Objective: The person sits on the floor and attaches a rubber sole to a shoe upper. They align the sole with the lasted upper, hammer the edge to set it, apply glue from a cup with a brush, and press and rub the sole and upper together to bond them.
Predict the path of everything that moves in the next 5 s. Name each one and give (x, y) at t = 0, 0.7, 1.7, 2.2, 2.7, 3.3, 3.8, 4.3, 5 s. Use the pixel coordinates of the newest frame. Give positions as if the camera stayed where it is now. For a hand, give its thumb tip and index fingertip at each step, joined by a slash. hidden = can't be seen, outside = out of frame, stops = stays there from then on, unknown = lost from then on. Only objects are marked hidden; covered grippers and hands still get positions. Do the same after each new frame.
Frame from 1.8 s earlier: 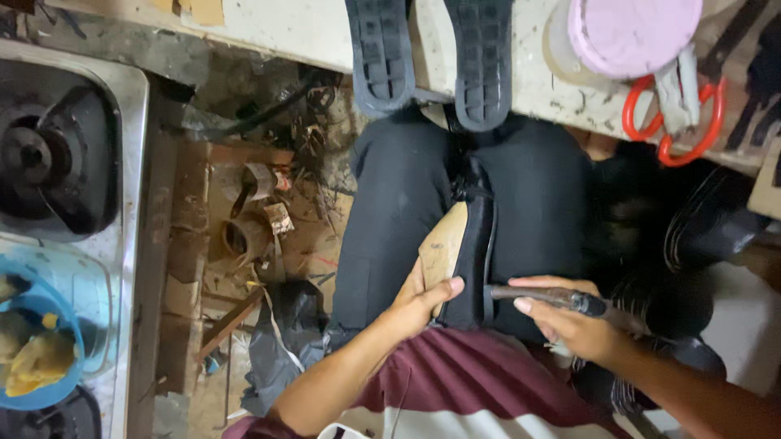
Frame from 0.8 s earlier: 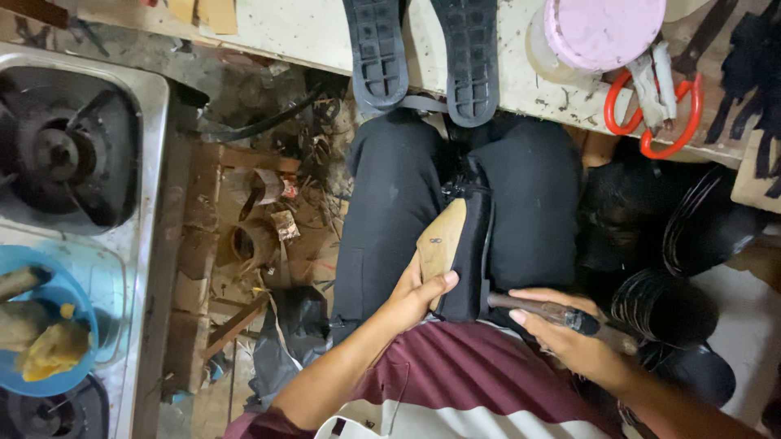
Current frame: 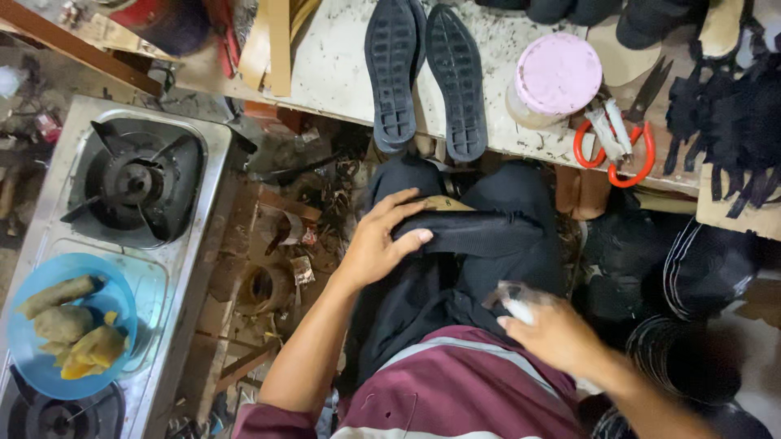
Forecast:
black shoe on wooden last: (470, 229) (465, 215) (476, 216) (478, 210) (481, 210) (483, 211) (474, 209) (466, 201) (470, 199)
hammer with white wrapped handle: (520, 307) (551, 247) (520, 240) (542, 257) (668, 337) (571, 228) (534, 247) (488, 251) (559, 290)
left hand: (427, 237)/(424, 203) (427, 199)/(422, 184) (456, 250)/(469, 180) (451, 231)/(478, 166) (450, 237)/(473, 169) (447, 216)/(483, 171) (421, 233)/(441, 169) (428, 226)/(421, 177) (428, 224)/(418, 175)
right hand: (502, 322)/(500, 295) (533, 272)/(532, 267) (517, 272)/(525, 252) (536, 290)/(538, 281) (598, 321)/(581, 305) (558, 261)/(564, 253) (519, 265)/(526, 248) (483, 268)/(497, 253) (528, 289)/(541, 289)

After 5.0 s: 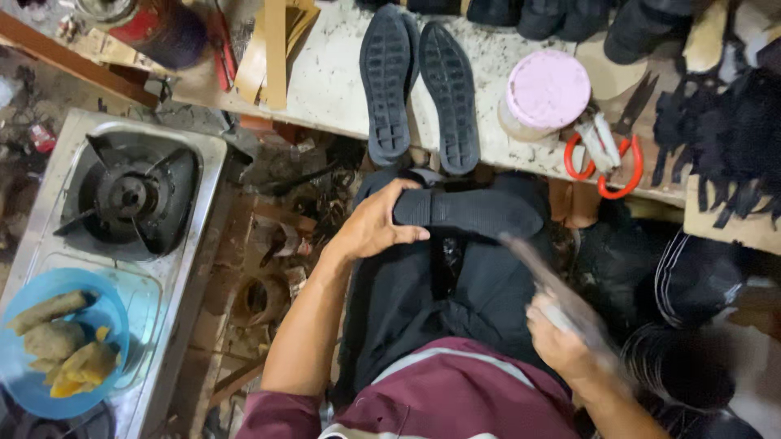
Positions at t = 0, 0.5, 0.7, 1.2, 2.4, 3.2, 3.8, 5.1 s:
black shoe on wooden last: (467, 212) (466, 207) (461, 206) (455, 248) (459, 292) (443, 278) (478, 280) (503, 261)
hammer with white wrapped handle: (559, 305) (588, 285) (577, 255) (631, 153) (623, 174) stops
left hand: (424, 237)/(414, 188) (425, 222)/(414, 181) (425, 212)/(416, 178) (417, 247)/(412, 196) (462, 272)/(458, 237) (411, 236)/(418, 213) (410, 234)/(421, 209) (426, 280)/(426, 208)
right hand: (528, 304)/(540, 304) (553, 295)/(553, 282) (563, 285)/(566, 279) (635, 186)/(659, 166) (487, 267)/(485, 246) (482, 309)/(473, 257) (534, 334)/(534, 269) (621, 283)/(565, 249)

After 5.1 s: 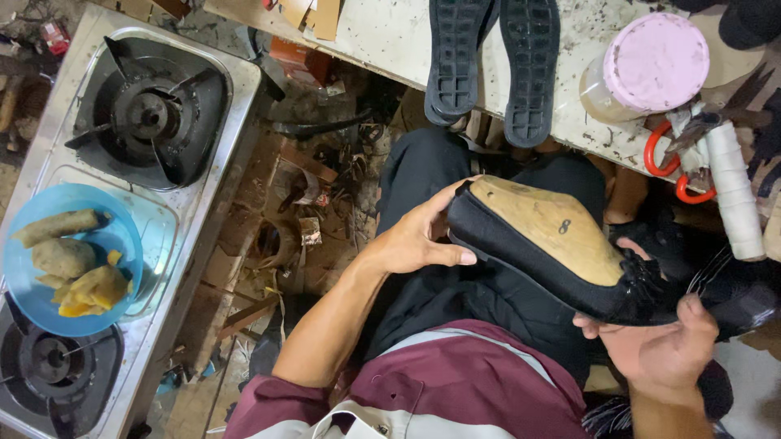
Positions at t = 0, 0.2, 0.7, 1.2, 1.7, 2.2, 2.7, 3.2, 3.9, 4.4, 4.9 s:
black shoe on wooden last: (555, 254) (558, 255) (549, 260) (561, 279) (484, 207) (487, 213) (502, 216) (492, 257) stops
round pink lid: (657, 61) (657, 61) (657, 61) (657, 61) (657, 61) (657, 61) (657, 61) (657, 61) (648, 61) (752, 50) outside
translucent plastic glue cup: (615, 94) (615, 94) (615, 94) (615, 94) (615, 94) (615, 94) (615, 94) (615, 94) (614, 98) (626, 77) (599, 59)
black rubber sole: (531, 61) (531, 61) (531, 61) (531, 61) (531, 61) (531, 61) (531, 61) (531, 61) (531, 61) (531, 61) (524, 19)
left hand: (470, 262)/(480, 181) (470, 267)/(479, 178) (455, 250)/(469, 174) (439, 281)/(497, 246) (468, 270)/(479, 224) (485, 273)/(483, 226) (455, 294)/(459, 213) (452, 297)/(471, 238) (623, 132)/outside (604, 129)/(627, 5) (512, 117)/(562, 40)
right hand: (698, 303)/(626, 251) (697, 303)/(631, 254) (668, 316)/(621, 251) (708, 245)/(623, 232) (518, 270)/(518, 247) (517, 286)/(525, 244) (561, 291)/(562, 278) (668, 225)/(677, 199) (599, 90)/(636, 19) (728, 53)/(764, 9) (681, 44)/(687, 20)

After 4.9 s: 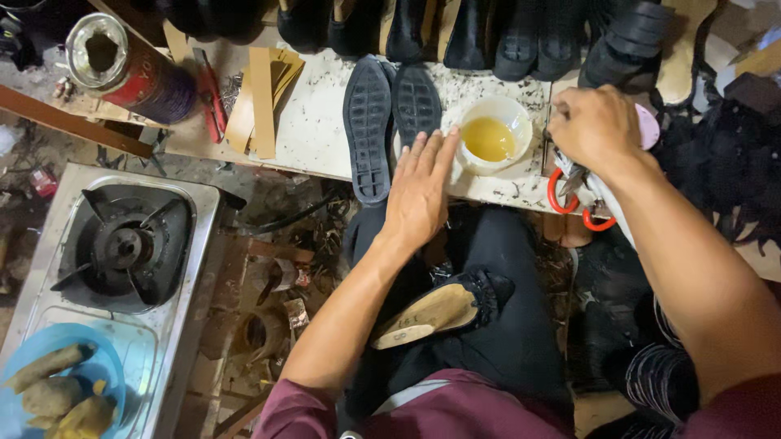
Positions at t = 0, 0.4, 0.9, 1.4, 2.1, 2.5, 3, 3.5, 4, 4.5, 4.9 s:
black shoe on wooden last: (442, 311) (442, 311) (441, 314) (433, 305) (445, 303) (441, 306) (429, 274) (391, 281) (441, 299) (454, 303) (452, 309)
thin metal glue stick: hidden hidden hidden (479, 223) (432, 257) (457, 255) (529, 132) (509, 125) (518, 131) (549, 168) (485, 252)
left hand: (435, 189)/(450, 128) (445, 275)/(439, 224) (406, 360)/(400, 302) (431, 322)/(422, 274) (435, 278)/(431, 305) (450, 338)/(443, 279) (413, 311)/(412, 265) (392, 312)/(387, 261) (419, 341)/(418, 284) (429, 321)/(427, 292) (436, 346)/(439, 298)
right hand: (545, 112)/(545, 93) (523, 107)/(540, 85) (537, 106)/(537, 88) (494, 208)/(506, 182) (537, 179)/(526, 166) (455, 267)/(452, 251) (529, 133)/(526, 129) (499, 127)/(499, 119) (522, 134)/(527, 131) (550, 160)/(546, 168) (489, 269)/(483, 249)

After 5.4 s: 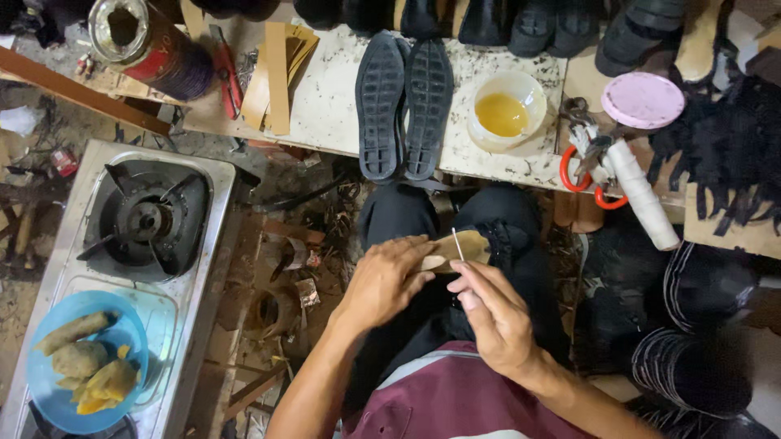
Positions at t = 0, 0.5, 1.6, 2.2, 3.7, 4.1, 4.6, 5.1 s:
hammer with white wrapped handle: (635, 185) (635, 185) (635, 185) (635, 185) (489, 300) (496, 301) (457, 286) (562, 241)
thin metal glue stick: (461, 254) (448, 282) (458, 315) (459, 300) (402, 275) (404, 272) (403, 272) (391, 286)
left hand: (432, 279)/(434, 245) (441, 300)/(450, 279) (433, 329)/(434, 315) (442, 311)/(436, 304) (395, 284)/(394, 283) (395, 284)/(393, 284) (394, 284)/(393, 282) (380, 297)/(388, 298)
right hand: (469, 296)/(460, 266) (450, 323)/(441, 288) (483, 302)/(484, 308) (486, 302)/(483, 306) (490, 320)/(486, 309) (497, 313)/(492, 299) (484, 314)/(480, 302) (569, 267)/(573, 256)

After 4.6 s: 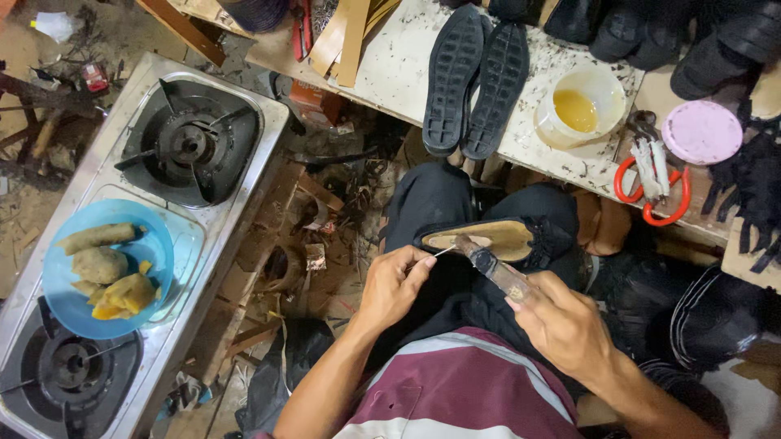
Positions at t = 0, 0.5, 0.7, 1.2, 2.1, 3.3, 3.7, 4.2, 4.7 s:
hammer with white wrapped handle: (500, 274) (613, 251) (692, 211) (720, 177) stops
thin metal glue stick: (441, 252) (422, 264) (426, 263) (462, 261) (493, 274) (477, 249) (473, 252) (470, 244) (468, 240)
left hand: (430, 261)/(427, 260) (410, 272)/(416, 276) (416, 276)/(422, 277) (454, 270)/(466, 274) (480, 284)/(486, 294) (461, 264)/(473, 272) (465, 258)/(476, 267) (459, 243)/(477, 252) (459, 247)/(474, 255)
right hand: (520, 308)/(519, 294) (610, 279)/(618, 269) (685, 247)/(704, 224) (569, 235)/(579, 217) (497, 277)/(502, 273) (606, 245)/(570, 195) (675, 230)/(568, 201) (579, 316)/(594, 325) (569, 366)/(584, 371)

